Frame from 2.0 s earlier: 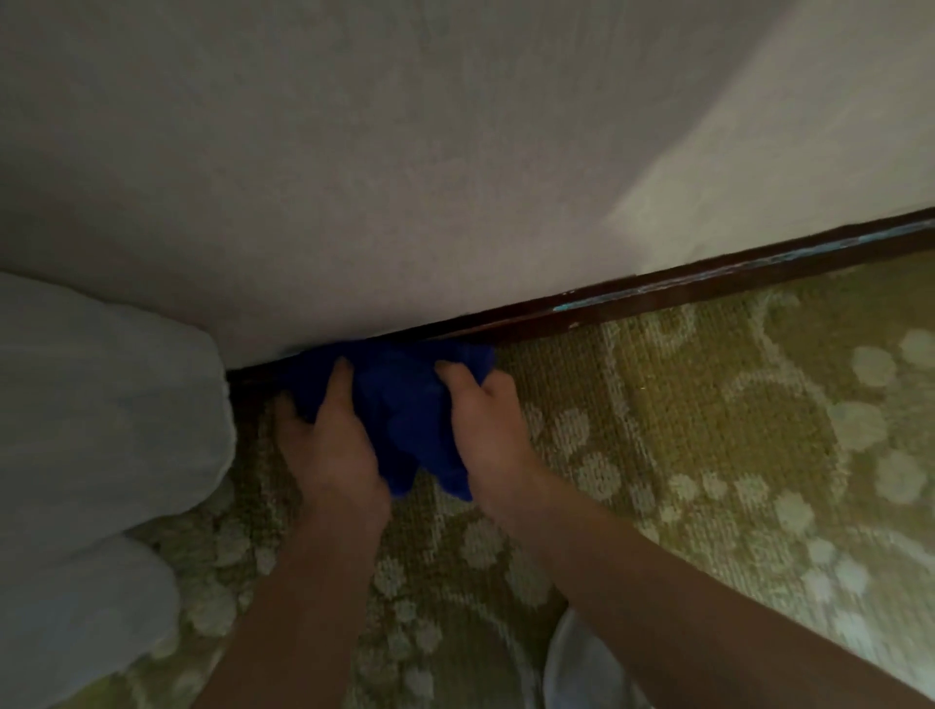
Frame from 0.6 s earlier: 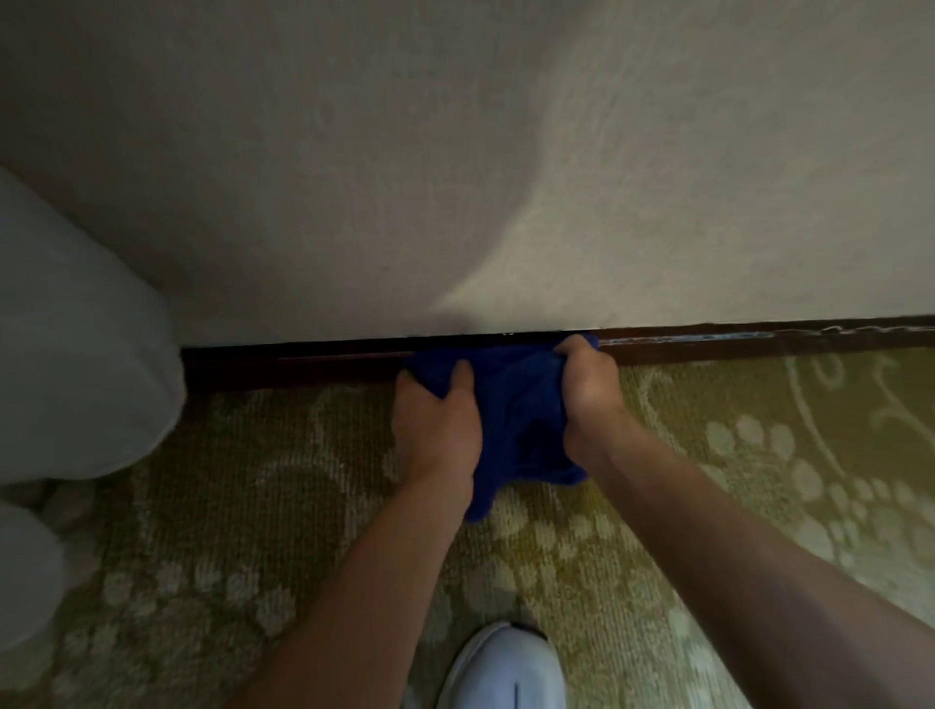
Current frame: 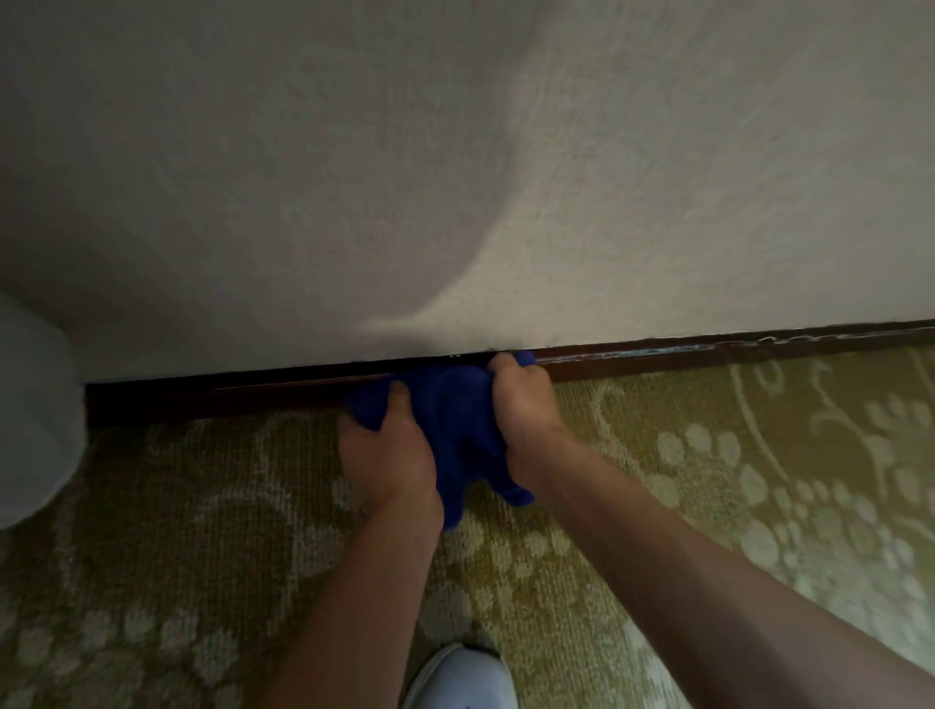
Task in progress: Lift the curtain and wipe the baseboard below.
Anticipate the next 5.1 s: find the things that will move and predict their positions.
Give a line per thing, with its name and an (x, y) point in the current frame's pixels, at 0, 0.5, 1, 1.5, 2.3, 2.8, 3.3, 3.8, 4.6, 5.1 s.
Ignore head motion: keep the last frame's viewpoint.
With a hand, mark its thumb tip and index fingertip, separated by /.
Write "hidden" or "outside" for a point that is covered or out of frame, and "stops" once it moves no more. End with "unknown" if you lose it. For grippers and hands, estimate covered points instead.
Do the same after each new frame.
blue cleaning cloth: (454, 421) (625, 482) (489, 411) (499, 406) (466, 438) (593, 415) (584, 408) (562, 411) (663, 393) (689, 388)
left hand: (403, 376)/(375, 383) (545, 459)/(491, 456) (422, 366)/(401, 360) (442, 368)/(431, 379) (389, 389)/(383, 407) (541, 396)/(537, 412) (539, 396)/(541, 409) (522, 394)/(524, 405) (636, 373)/(633, 366) (659, 362)/(660, 364)
right hand: (490, 351)/(477, 371) (650, 435)/(645, 438) (516, 369)/(499, 372) (525, 358)/(516, 377) (481, 398)/(464, 399) (606, 371)/(593, 373) (595, 366)/(584, 367) (574, 368)/(557, 373) (670, 355)/(652, 356) (700, 347)/(689, 352)

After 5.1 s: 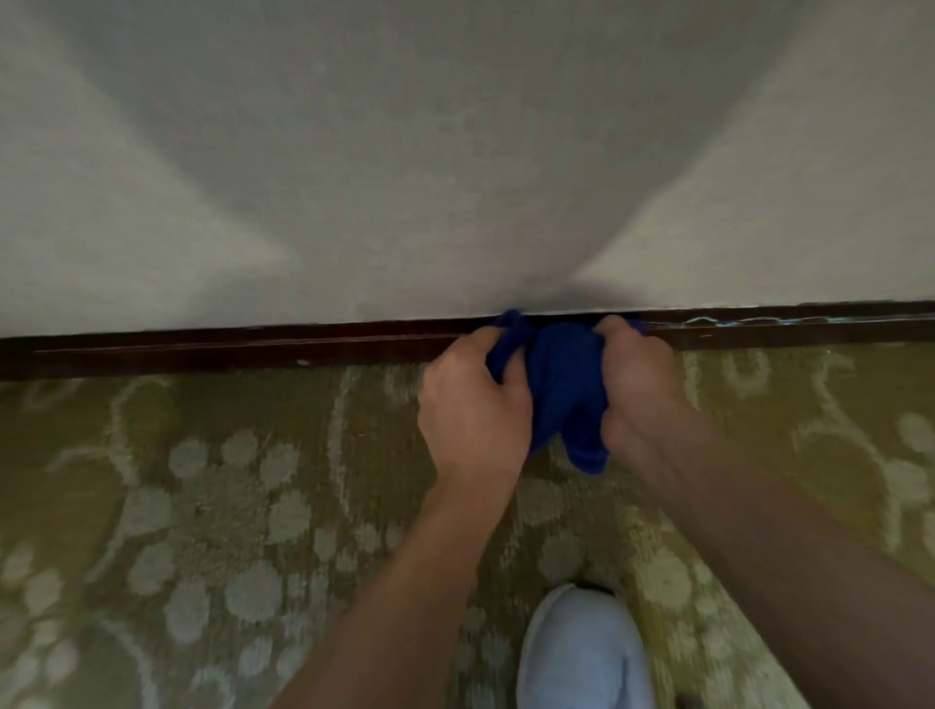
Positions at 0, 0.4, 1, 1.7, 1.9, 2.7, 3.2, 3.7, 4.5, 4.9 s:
blue cleaning cloth: (562, 380) (434, 411) (634, 443) (661, 365) (641, 371) (672, 369) (532, 386) (645, 354) (792, 359) (776, 365)
left hand: (508, 345)/(517, 348) (382, 388)/(412, 394) (517, 385)/(523, 393) (588, 329)/(595, 327) (593, 328)/(607, 324) (615, 337)/(588, 332) (454, 356)/(447, 348) (557, 308)/(546, 305) (752, 304)/(718, 311) (720, 314)/(740, 319)
right hand: (594, 328)/(583, 334) (471, 349)/(466, 352) (665, 387)/(651, 396) (710, 332)/(692, 335) (683, 327)/(655, 336) (730, 335)/(702, 348) (579, 358)/(568, 362) (710, 322)/(692, 319) (843, 318)/(811, 325) (835, 304)/(788, 323)

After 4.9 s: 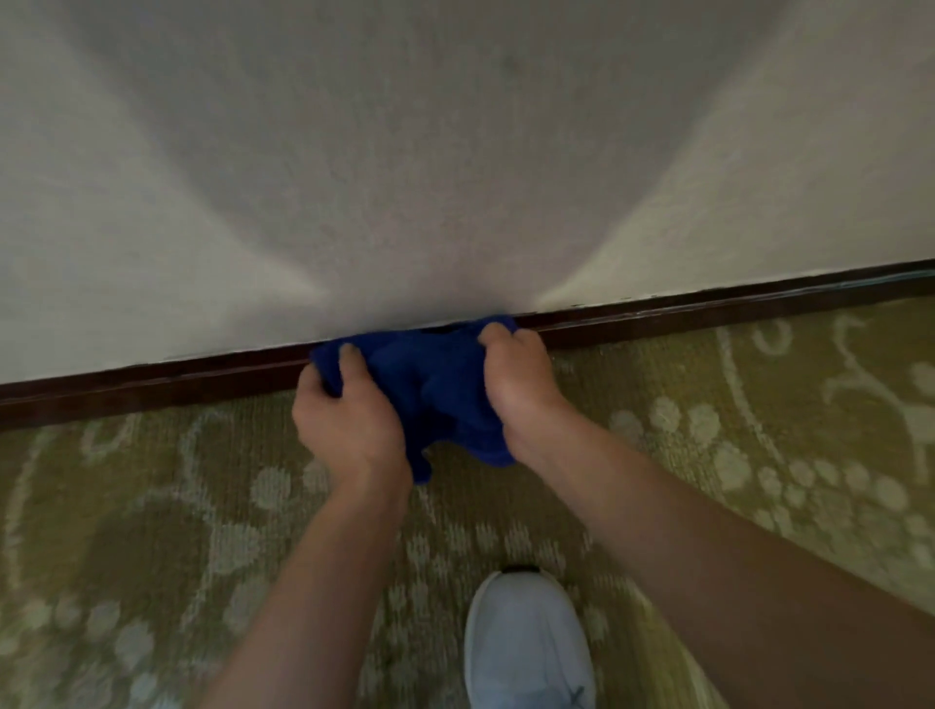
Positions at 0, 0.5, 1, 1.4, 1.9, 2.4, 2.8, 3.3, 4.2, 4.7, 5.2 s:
blue cleaning cloth: (431, 386) (403, 384) (417, 414) (643, 422) (589, 397) (613, 353) (694, 337) (649, 351) (724, 340) (755, 344) (793, 357)
left hand: (349, 344)/(364, 348) (309, 347)/(318, 346) (351, 375)/(366, 370) (549, 335)/(536, 356) (534, 357)/(522, 361) (566, 324)/(576, 319) (618, 312)/(607, 318) (596, 321)/(601, 326) (666, 314)/(678, 317) (705, 317)/(701, 314) (756, 338)/(716, 334)
right hand: (482, 321)/(474, 339) (459, 331)/(450, 344) (469, 352)/(466, 363) (668, 353)/(648, 369) (632, 355)/(615, 353) (668, 310)/(650, 319) (732, 302)/(726, 306) (694, 303)/(679, 314) (778, 284)/(746, 300) (811, 285)/(780, 291) (831, 292)/(811, 298)

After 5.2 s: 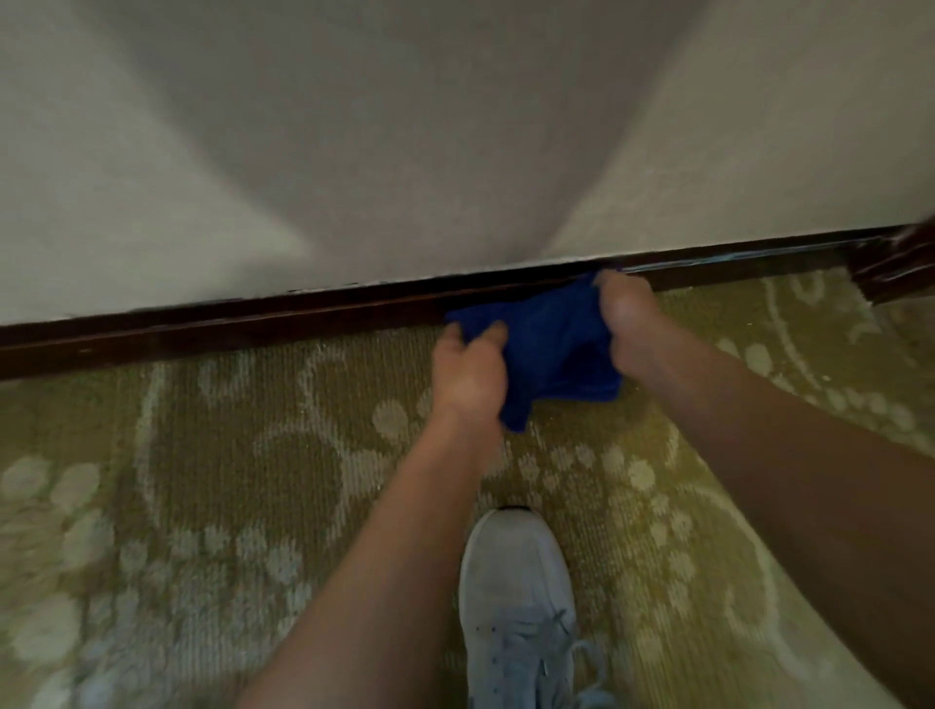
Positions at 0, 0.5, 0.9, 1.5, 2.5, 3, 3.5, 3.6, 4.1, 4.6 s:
blue cleaning cloth: (548, 345) (599, 363) (605, 312) (637, 319) (545, 308) (545, 308) (636, 295) (644, 297) (673, 294) (736, 316)
left hand: (500, 327)/(482, 322) (523, 320)/(520, 310) (562, 291)/(549, 293) (600, 291)/(597, 292) (495, 292)/(484, 282) (499, 289)/(484, 284) (600, 269)/(598, 262) (609, 266)/(600, 257) (623, 270)/(591, 270) (647, 296)/(624, 305)
right hand: (585, 281)/(573, 286) (641, 307)/(630, 306) (651, 269)/(640, 269) (688, 271)/(675, 280) (604, 271)/(585, 277) (594, 271)/(579, 279) (682, 259)/(663, 266) (685, 264)/(665, 270) (719, 259)/(698, 270) (769, 267)/(745, 278)

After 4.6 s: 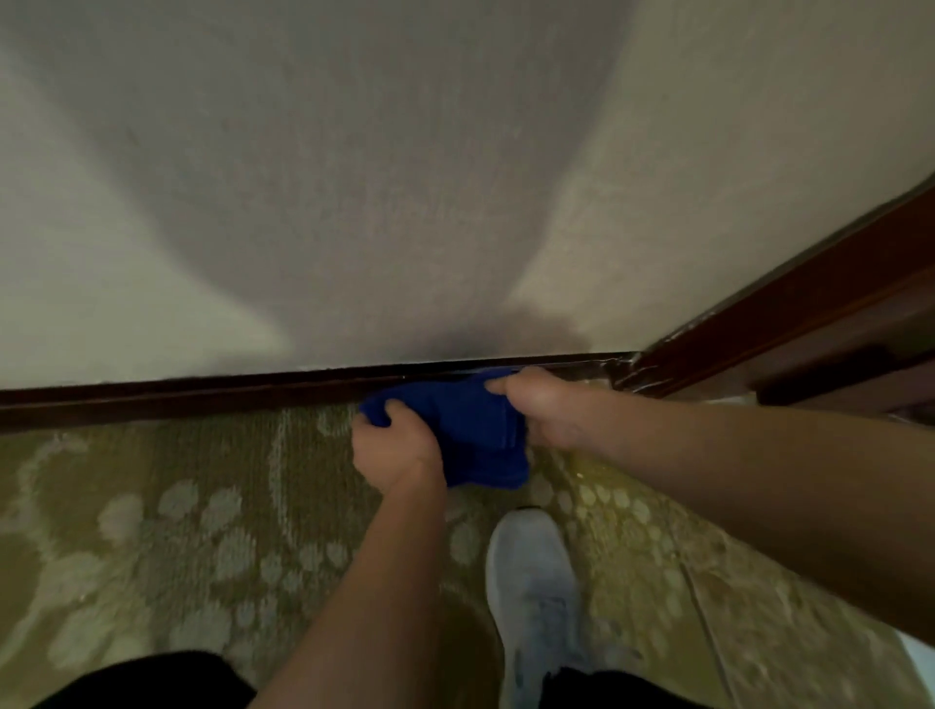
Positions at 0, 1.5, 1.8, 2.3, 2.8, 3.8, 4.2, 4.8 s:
blue cleaning cloth: (465, 425) (533, 393) (479, 395) (498, 400) (573, 388) (548, 409) (563, 408) (627, 428)
left hand: (383, 405)/(377, 409) (503, 368)/(509, 370) (447, 372)/(438, 367) (467, 382)/(459, 379) (540, 372)/(520, 371) (522, 388)/(524, 387) (544, 391)/(535, 385) (630, 391)/(618, 379)
right hand: (486, 386)/(480, 392) (576, 363)/(569, 370) (516, 367)/(509, 376) (540, 367)/(532, 370) (613, 355)/(608, 360) (583, 378)/(574, 381) (601, 389)/(590, 386) (641, 443)/(635, 436)

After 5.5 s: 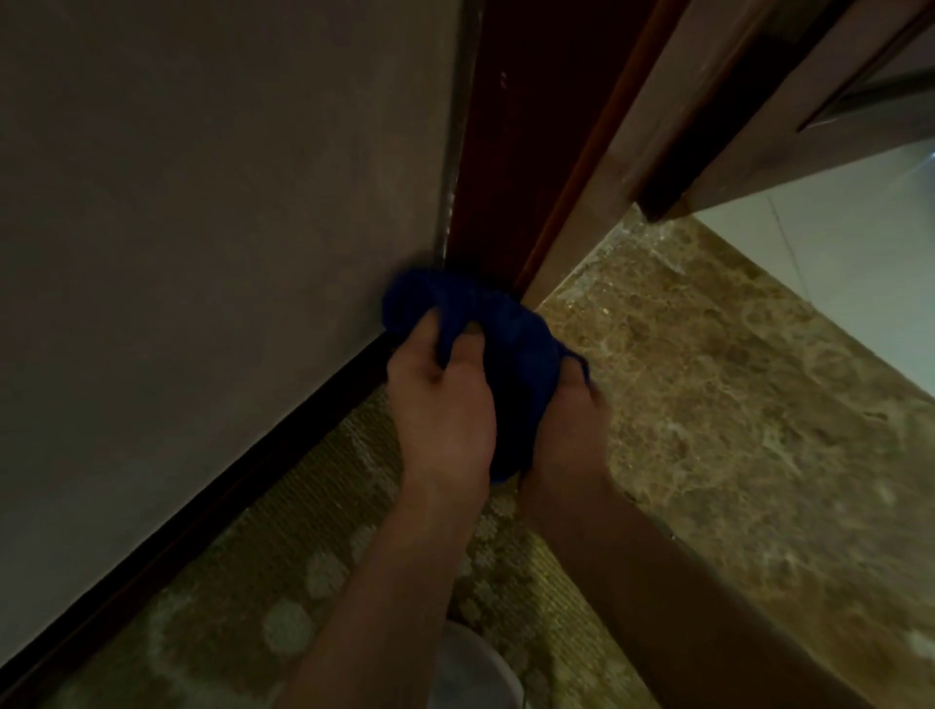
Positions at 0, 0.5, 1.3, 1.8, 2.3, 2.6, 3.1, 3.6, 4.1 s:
blue cleaning cloth: (500, 351) (507, 385) (520, 362) (470, 381) (465, 380) (480, 341) (377, 419) (379, 445) (345, 504)
left hand: (463, 326)/(470, 291) (459, 356)/(472, 347) (479, 343)/(473, 306) (427, 384)/(432, 366) (429, 379)/(413, 358) (430, 316)/(411, 291) (354, 459)/(383, 435) (339, 473)/(350, 452) (251, 505)/(281, 475)
right hand: (547, 367)/(524, 362) (557, 364)/(541, 362) (563, 348)/(548, 334) (521, 331)/(514, 333) (512, 335)/(515, 326) (540, 328)/(520, 317) (420, 345)/(417, 340) (430, 362)/(420, 363) (393, 430)/(385, 424)

